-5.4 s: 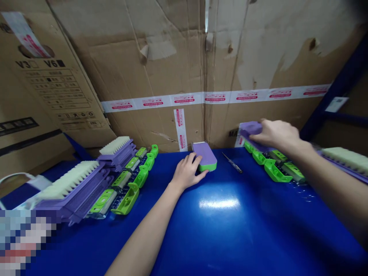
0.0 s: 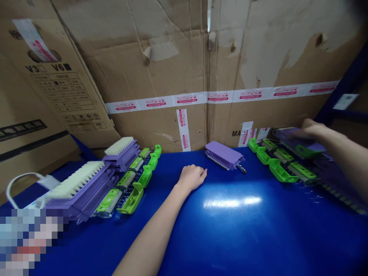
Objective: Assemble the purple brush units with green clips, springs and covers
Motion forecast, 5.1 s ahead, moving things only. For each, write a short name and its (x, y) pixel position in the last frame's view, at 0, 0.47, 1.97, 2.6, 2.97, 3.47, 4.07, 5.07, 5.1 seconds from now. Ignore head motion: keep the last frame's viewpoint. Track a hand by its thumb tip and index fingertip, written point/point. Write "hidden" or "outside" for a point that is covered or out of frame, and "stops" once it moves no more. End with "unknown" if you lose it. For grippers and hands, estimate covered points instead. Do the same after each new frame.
purple brush body with white bristles: (224, 156) (224, 156) (224, 156) (217, 156) (210, 160) (207, 157) (205, 157) stops
left hand: (206, 170)/(201, 177) (206, 170)/(200, 177) (206, 170)/(200, 176) (203, 162)/(198, 168) (214, 170)/(206, 159) (204, 167)/(201, 154) (205, 164)/(200, 156) (201, 164)/(202, 154) (201, 164)/(202, 154)

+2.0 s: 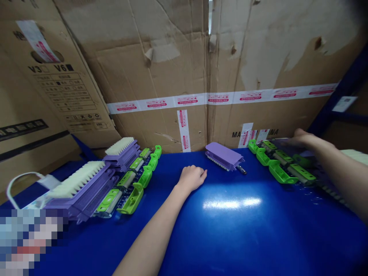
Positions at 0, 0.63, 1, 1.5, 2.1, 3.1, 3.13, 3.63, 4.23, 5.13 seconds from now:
purple brush body with white bristles: (224, 156) (217, 157) (210, 161) (208, 158) (205, 158) (204, 157) stops
curved green cover: (282, 173) (282, 173) (282, 173) (282, 173) (282, 173) (282, 173) (282, 173) hidden hidden (228, 169)
left hand: (206, 170)/(200, 177) (203, 163)/(198, 169) (214, 171)/(206, 159) (204, 167)/(201, 155) (205, 165)/(200, 156) (201, 165)/(202, 155) (201, 165)/(202, 155) (198, 164)/(200, 155) (197, 164)/(199, 155) (201, 161)/(199, 151)
right hand: (278, 142)/(290, 136) (222, 156)/(224, 145) (230, 156)/(229, 147) (227, 159)/(225, 150) (228, 160)/(226, 150) (238, 156)/(237, 151) (242, 156)/(241, 152) unknown

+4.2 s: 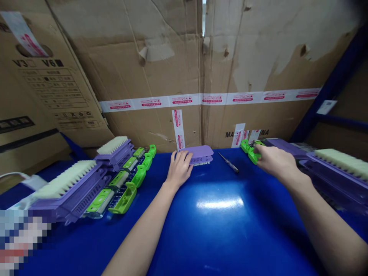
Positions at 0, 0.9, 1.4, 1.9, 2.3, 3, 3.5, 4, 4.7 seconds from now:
purple brush body with white bristles: (196, 156) (196, 156) (196, 156) (200, 158) (200, 158) (194, 163) stops
curved green cover: hidden (221, 167) (218, 166) (218, 163) (214, 165) (211, 166) (209, 165) (209, 165) (208, 160)
left hand: (191, 164)/(193, 154) (195, 161)/(193, 151) (193, 162)/(193, 153) (198, 165)/(196, 155) (198, 165)/(196, 156) (202, 173)/(202, 153) (202, 173)/(202, 156) stops
right hand: (259, 160)/(253, 155) (213, 163)/(219, 158) (221, 155)/(219, 155) (223, 152)/(219, 152) (219, 151)/(215, 152) (212, 160)/(209, 152) (209, 164)/(206, 152) (208, 164)/(205, 150) (206, 163)/(208, 149)

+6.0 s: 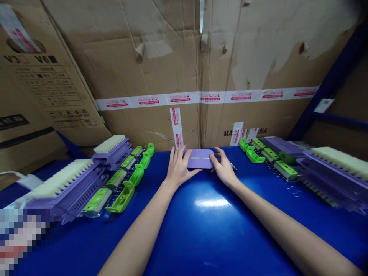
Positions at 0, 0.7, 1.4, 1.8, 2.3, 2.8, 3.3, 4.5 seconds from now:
left hand: (201, 169)/(192, 150) (200, 162)/(192, 155) (202, 168)/(198, 155) (202, 169)/(194, 149) (196, 165)/(193, 152) (203, 172)/(194, 158) (200, 169)/(193, 153) (201, 168)/(191, 152)
right hand: (211, 154)/(213, 147) (211, 156)/(209, 148) (213, 153)/(210, 148) (207, 161)/(211, 146) (208, 165)/(203, 148) (203, 169)/(204, 150) (202, 171)/(204, 150) (226, 150)/(226, 152)

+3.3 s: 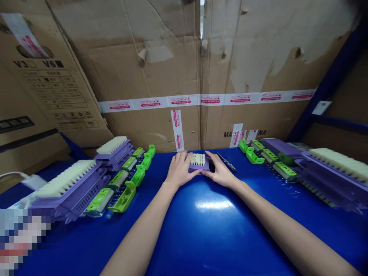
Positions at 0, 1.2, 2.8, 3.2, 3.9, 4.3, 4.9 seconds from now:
right hand: (202, 171)/(204, 151) (226, 151)/(225, 153) (267, 157)/(277, 158) unknown

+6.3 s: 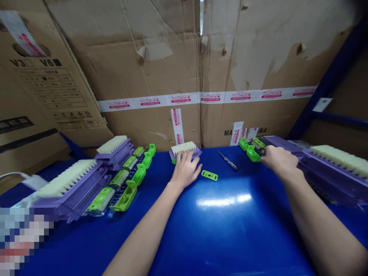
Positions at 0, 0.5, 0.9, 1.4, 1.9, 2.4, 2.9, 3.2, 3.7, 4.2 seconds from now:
flat green slotted clip: (209, 176) (210, 176) (208, 174) (202, 165) (193, 156) (195, 159) (201, 162) (202, 162) (199, 161) (199, 162)
metal coil spring: hidden hidden (238, 179) (206, 169) (205, 162) (210, 159) (227, 160) (227, 159) (227, 159) (226, 162)
left hand: (200, 165)/(199, 160) (210, 178)/(206, 170) (209, 177)/(204, 172) (196, 164)/(198, 165) (193, 157)/(189, 159) (199, 160)/(199, 160) (205, 163)/(205, 164) (206, 164)/(205, 165) (203, 163)/(199, 153) (203, 161)/(201, 159)

